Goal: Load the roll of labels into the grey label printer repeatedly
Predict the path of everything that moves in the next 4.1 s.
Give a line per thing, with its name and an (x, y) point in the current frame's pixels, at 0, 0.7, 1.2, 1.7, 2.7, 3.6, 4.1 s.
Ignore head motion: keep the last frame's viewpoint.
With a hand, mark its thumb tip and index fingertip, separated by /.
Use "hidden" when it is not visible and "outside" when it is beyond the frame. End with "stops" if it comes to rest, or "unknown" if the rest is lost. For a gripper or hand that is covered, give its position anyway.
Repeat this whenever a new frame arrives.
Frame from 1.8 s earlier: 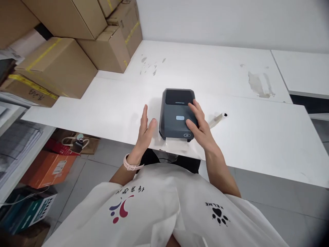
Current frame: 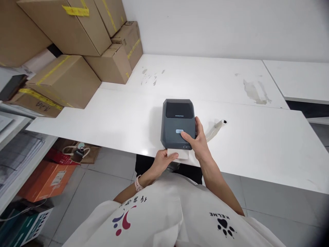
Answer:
grey label printer: (178, 124) (179, 123) (178, 124) (182, 118) (178, 112) (178, 116) (179, 115)
large white label roll: hidden hidden hidden hidden (172, 120) (211, 106) (211, 106)
small label roll with trailing strip: (223, 123) (223, 123) (223, 123) (223, 123) (223, 123) (223, 123) (209, 118)
left hand: (180, 153)/(176, 160) (173, 154)/(169, 161) (170, 143)/(159, 126) (154, 124)/(162, 109) (165, 124)/(167, 115) stops
right hand: (181, 131)/(196, 116) (180, 130)/(195, 114) (194, 132)/(197, 121) (204, 116)/(203, 100) (176, 125)/(164, 106) (220, 114)/(222, 99) (217, 126)/(203, 119)

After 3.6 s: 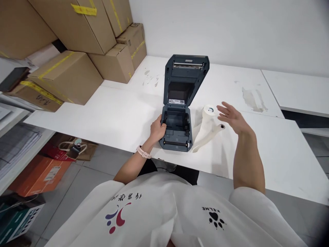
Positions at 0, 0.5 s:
small label roll with trailing strip: (221, 127) (207, 122)
right hand: (217, 119)/(221, 105) (214, 131)/(201, 123)

